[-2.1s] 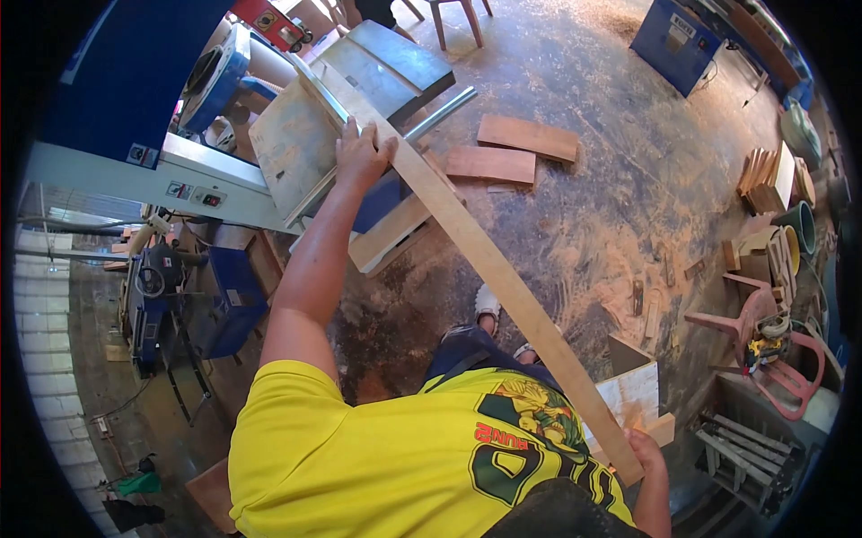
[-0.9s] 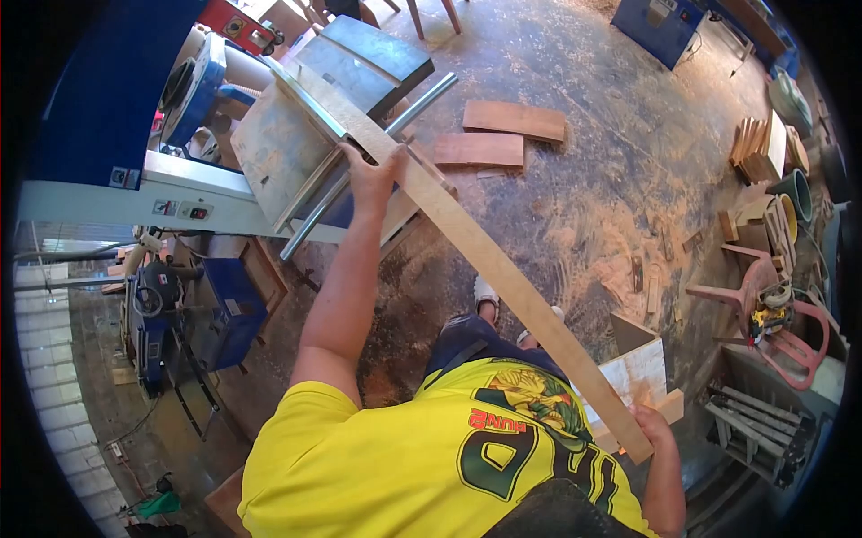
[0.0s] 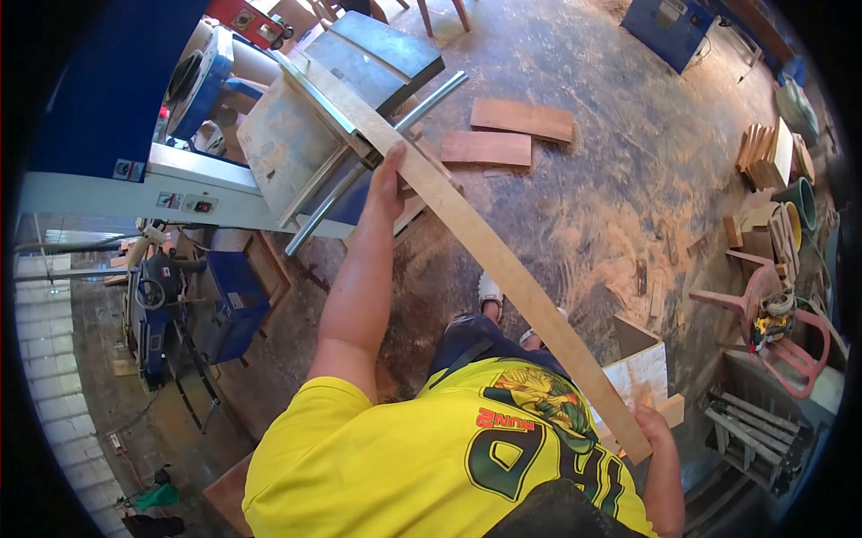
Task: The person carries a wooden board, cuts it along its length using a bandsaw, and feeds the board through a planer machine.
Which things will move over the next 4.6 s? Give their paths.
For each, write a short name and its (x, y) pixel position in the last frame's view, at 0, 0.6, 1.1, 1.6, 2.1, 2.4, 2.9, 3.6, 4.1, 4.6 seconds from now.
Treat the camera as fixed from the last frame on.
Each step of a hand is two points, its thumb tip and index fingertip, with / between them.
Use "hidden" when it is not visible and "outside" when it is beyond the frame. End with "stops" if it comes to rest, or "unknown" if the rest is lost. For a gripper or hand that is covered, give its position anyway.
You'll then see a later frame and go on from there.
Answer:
long light wooden board: (471, 231) (463, 219) (463, 218) (459, 213) (457, 209) (455, 207) (448, 201) (446, 199) stops
left hand: (401, 141)/(416, 145) (392, 137)/(412, 142) (414, 160)/(424, 166) (411, 159)/(422, 164) (407, 154)/(420, 160) (402, 151)/(417, 155) (397, 146)/(415, 146) (398, 151)/(416, 154) (438, 193)/(442, 189) (432, 187)/(436, 182)
right hand: (632, 405)/(623, 412) (630, 399)/(623, 402) (627, 396)/(618, 400) (624, 391)/(614, 397) (622, 387)/(613, 393) (631, 378)/(618, 382) (633, 368)/(620, 371) (625, 363)/(615, 366) (624, 359)/(612, 362) (635, 348)/(617, 356)

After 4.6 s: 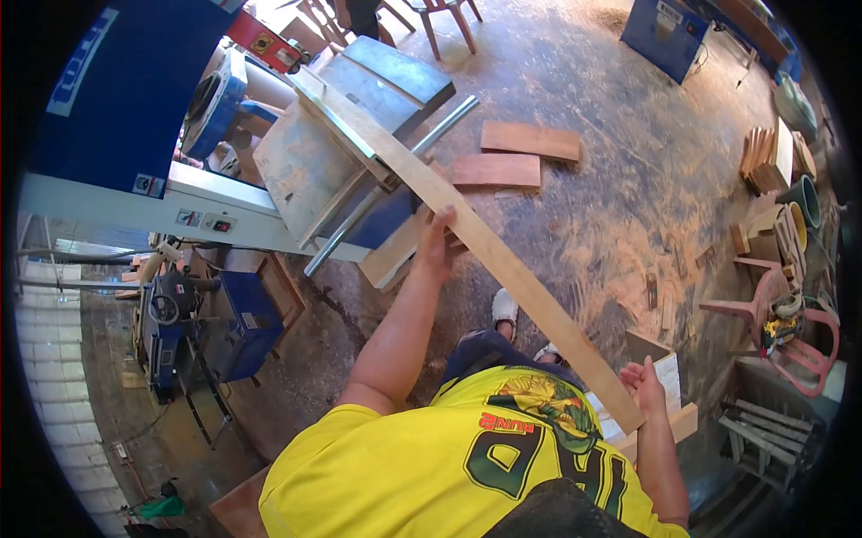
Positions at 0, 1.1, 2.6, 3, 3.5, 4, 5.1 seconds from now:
long light wooden board: (461, 218) (455, 216) (444, 204) (443, 201) (437, 196) (433, 191) (426, 183)
left hand: (451, 210)/(453, 205) (432, 194)/(442, 194) (461, 221)/(461, 218) (464, 219)/(458, 212) (458, 213)/(444, 203) (451, 208)/(438, 197) (435, 191)/(433, 186)
right hand: (648, 358)/(630, 367) (650, 345)/(624, 357) (633, 328)/(612, 341) (628, 320)/(608, 334) (623, 313)/(602, 328) (616, 307)/(595, 322) (605, 294)/(584, 309)

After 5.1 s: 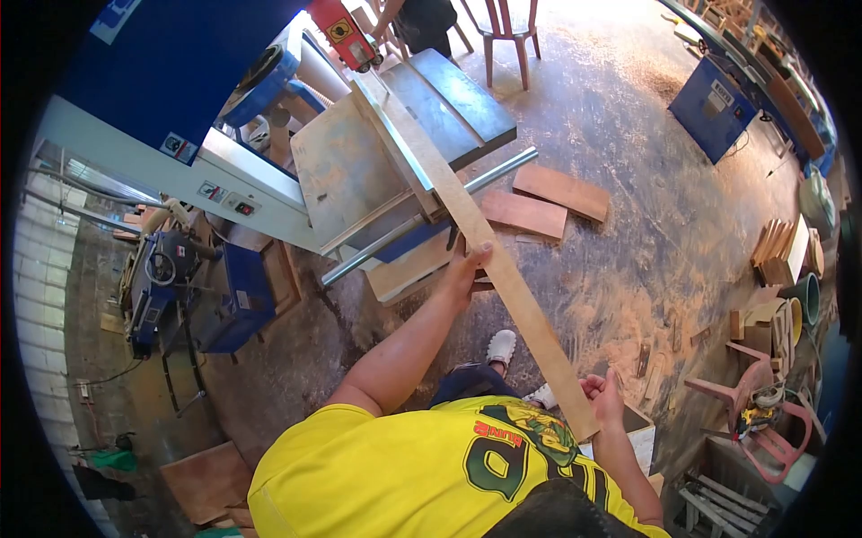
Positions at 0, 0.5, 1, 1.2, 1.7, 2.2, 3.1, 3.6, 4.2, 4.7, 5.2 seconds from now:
long light wooden board: (475, 230) (471, 222) (491, 252) (490, 250) (485, 239) (480, 235) (474, 231) (473, 224) (467, 217) (463, 213) (460, 209)
left hand: (490, 246)/(482, 235) (483, 239)/(479, 229) (480, 234)/(486, 236) (478, 231)/(486, 232) (471, 222)/(487, 227) (454, 215)/(467, 219) (450, 207)/(439, 182) (461, 213)/(441, 184) (465, 219)/(442, 183) stops
right hand: (613, 369)/(590, 380) (631, 370)/(600, 374) (621, 421)/(585, 386) (616, 410)/(580, 381) (608, 392)/(574, 374) (596, 374)/(570, 363) (586, 354)/(561, 348) (581, 345)/(556, 338) (575, 334)/(550, 327) (569, 325)/(546, 318) (565, 317)/(542, 310)

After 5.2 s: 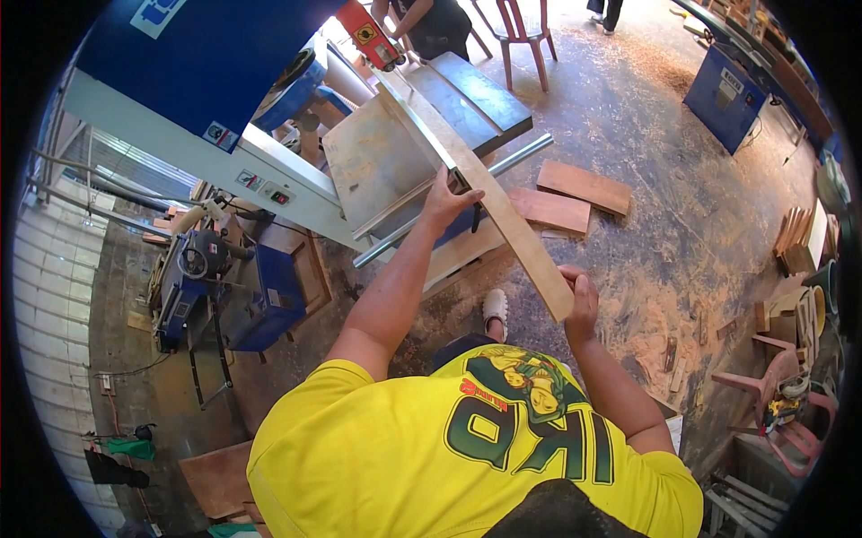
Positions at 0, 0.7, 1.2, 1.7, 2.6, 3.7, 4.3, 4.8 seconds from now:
long light wooden board: (480, 180) (475, 176) (474, 173) (473, 169) (469, 165) (465, 163) stops
right hand: (583, 278)/(561, 274) (576, 267)/(554, 265) (571, 260)/(550, 258) (567, 253)/(546, 251) (562, 243)/(540, 242) (553, 229)/(531, 230) (550, 226)/(528, 226) (549, 224)/(526, 223)

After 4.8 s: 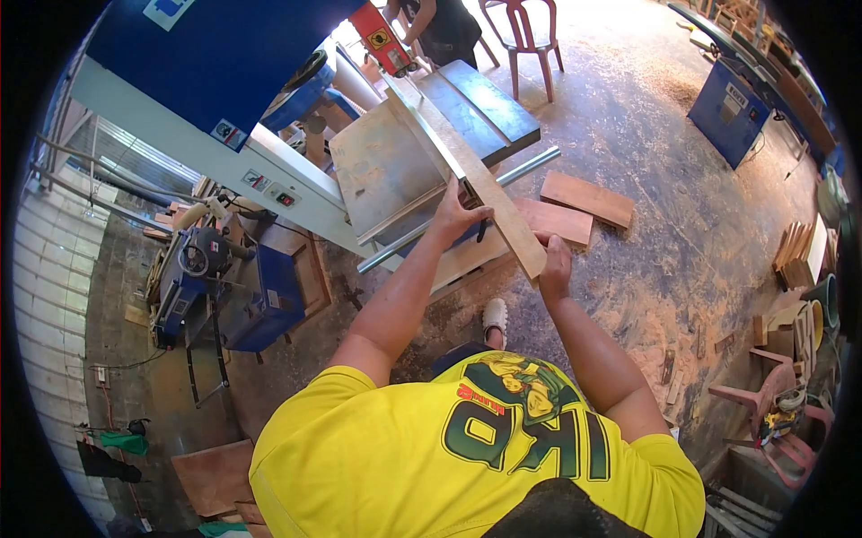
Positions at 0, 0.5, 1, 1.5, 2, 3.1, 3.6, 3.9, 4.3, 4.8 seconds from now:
long light wooden board: (473, 168) (471, 166) (469, 164) (467, 162) (464, 160) (466, 155) (488, 178) (500, 198) (500, 214) (497, 195)
long flat black push stick: hidden hidden hidden hidden hidden hidden hidden hidden (493, 491) (547, 480)
left hand: (495, 211)/(463, 170) (490, 208)/(459, 172) (495, 214)/(466, 173) (507, 247)/(473, 184) (520, 267)/(513, 217) (514, 249)/(505, 203) (516, 249)/(505, 201) (516, 248)/(512, 206) (510, 240)/(504, 197) (511, 246)/(502, 198)
right hand: (556, 237)/(534, 236) (552, 231)/(529, 231) (548, 225)/(525, 225) (544, 219)/(521, 220) (540, 213)/(519, 215) (533, 205)/(516, 207) (567, 286)/(580, 277) (558, 466)/(562, 475) (510, 504)/(508, 509) (516, 482)/(515, 487)

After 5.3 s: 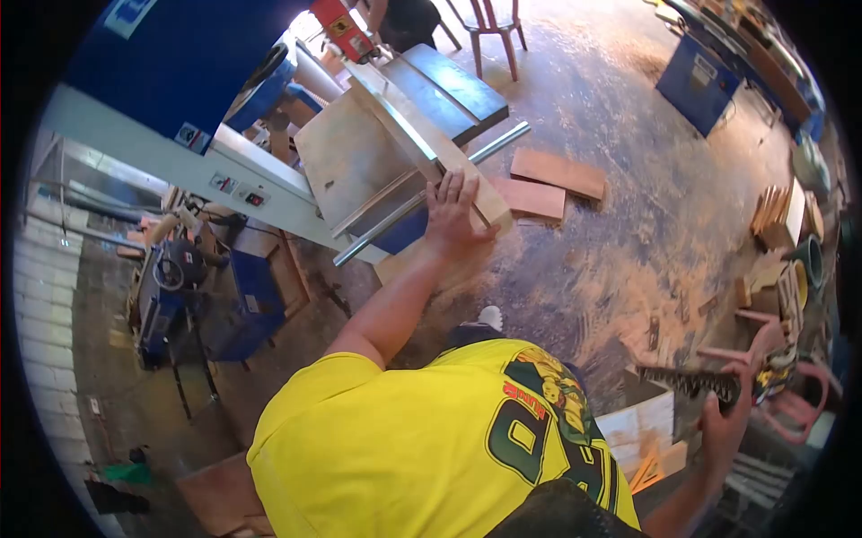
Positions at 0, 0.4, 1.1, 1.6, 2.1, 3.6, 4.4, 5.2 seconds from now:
long light wooden board: (434, 141) (440, 146) (431, 139) (433, 138) (442, 141) (440, 131) (429, 130) (418, 118)
long flat black push stick: (687, 383) (598, 271) (567, 276) (567, 269) (537, 230) (567, 226) (564, 215) (484, 168)
left hand: (493, 225)/(472, 176) (494, 227)/(475, 179) (497, 224)/(475, 182) (505, 226)/(477, 186) (509, 233)/(481, 189) (494, 215)/(442, 172) (482, 199)/(423, 164) (470, 181)/(430, 166)
right hand: (709, 399)/(719, 376) (603, 247)/(604, 239) (500, 194)/(496, 201) (499, 208)/(497, 212) (518, 241)/(510, 210) (498, 209)/(492, 189) (484, 193)/(479, 176) (473, 177)/(469, 162)

